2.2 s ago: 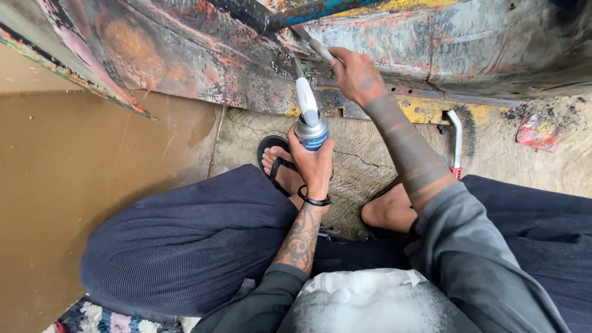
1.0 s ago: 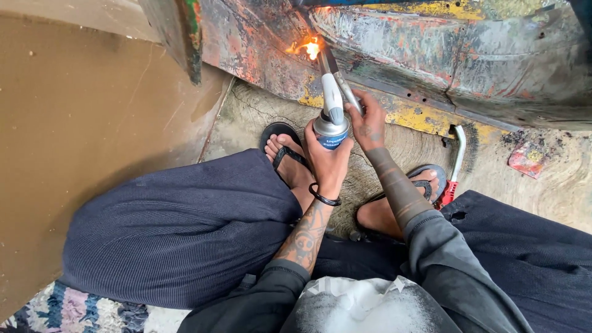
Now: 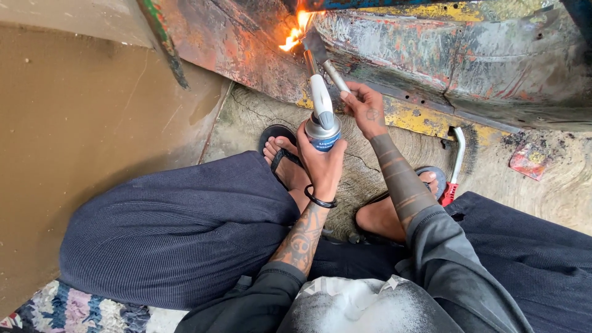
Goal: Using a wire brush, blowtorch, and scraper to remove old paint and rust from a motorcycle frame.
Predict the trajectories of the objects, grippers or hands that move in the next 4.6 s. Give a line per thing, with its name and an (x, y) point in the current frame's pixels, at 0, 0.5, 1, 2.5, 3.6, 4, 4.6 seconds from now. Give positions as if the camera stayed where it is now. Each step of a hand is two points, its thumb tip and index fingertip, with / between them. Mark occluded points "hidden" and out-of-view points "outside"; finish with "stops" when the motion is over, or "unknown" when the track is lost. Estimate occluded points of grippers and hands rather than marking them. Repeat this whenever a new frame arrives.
gas canister blowtorch: (323, 117) (322, 117) (324, 114) (346, 122) (347, 118) (346, 117) (341, 114)
metal-handled paint scraper: (330, 68) (325, 62) (357, 61) (428, 84) (380, 91) (376, 93) (329, 74)
left hand: (342, 141)/(313, 119) (344, 141)/(313, 118) (344, 139)/(315, 117) (358, 147)/(333, 124) (358, 145)/(333, 120) (356, 146)/(331, 121) (358, 141)/(328, 117)
right hand: (342, 93)/(344, 86) (339, 89)/(338, 85) (368, 81)/(357, 84) (450, 93)/(452, 83) (398, 108)/(397, 98) (386, 102)/(383, 92) (362, 98)/(351, 95)

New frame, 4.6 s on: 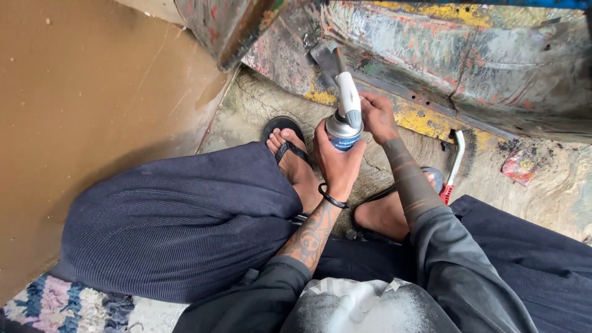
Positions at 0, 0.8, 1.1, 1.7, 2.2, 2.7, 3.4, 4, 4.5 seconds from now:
gas canister blowtorch: (347, 114) (357, 110) (359, 110) (354, 117) (356, 115) (358, 116) (357, 122) (354, 117) (353, 118)
metal-handled paint scraper: (331, 71) (339, 78) (394, 91) (408, 88) (399, 75) (400, 73) (388, 90) (365, 80) (382, 89)
left hand: (362, 143)/(333, 116) (367, 143)/(339, 113) (367, 147)/(341, 115) (364, 145)/(338, 124) stops
right hand: (364, 98)/(353, 94) (371, 108)/(371, 97) (399, 107)/(400, 94) (425, 109)/(426, 91) (416, 92)/(417, 81) (420, 90)/(422, 83) (401, 112)/(402, 100) (379, 103)/(379, 90) (397, 111)/(398, 100)

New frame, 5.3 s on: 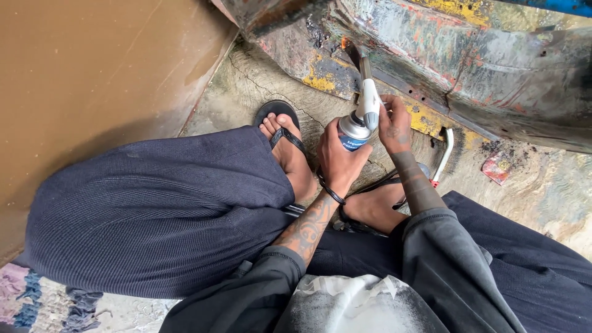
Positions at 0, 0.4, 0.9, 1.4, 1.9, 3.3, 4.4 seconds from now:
metal-handled paint scraper: (358, 65) (348, 72) (391, 89) (381, 81) (372, 77) (392, 80) (404, 86)
right hand: (381, 102)/(380, 98) (368, 99)/(366, 98) (402, 114)/(403, 108) (394, 106)/(396, 100) (384, 99)/(386, 94) (404, 105)/(406, 101) (426, 106)/(423, 106)

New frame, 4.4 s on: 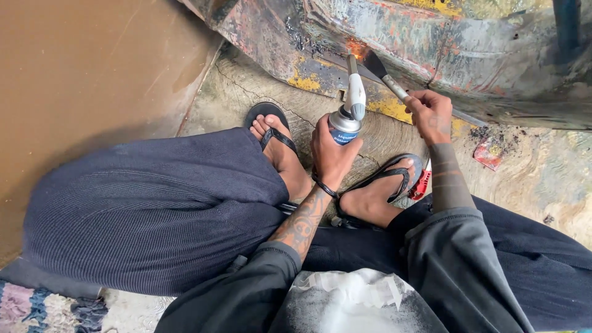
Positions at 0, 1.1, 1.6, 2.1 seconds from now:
metal-handled paint scraper: (388, 80) (369, 81) (388, 75) (376, 69)
right hand: (411, 99)/(409, 99) (389, 97)/(386, 95) (411, 96)/(408, 95) (398, 88)/(394, 88)

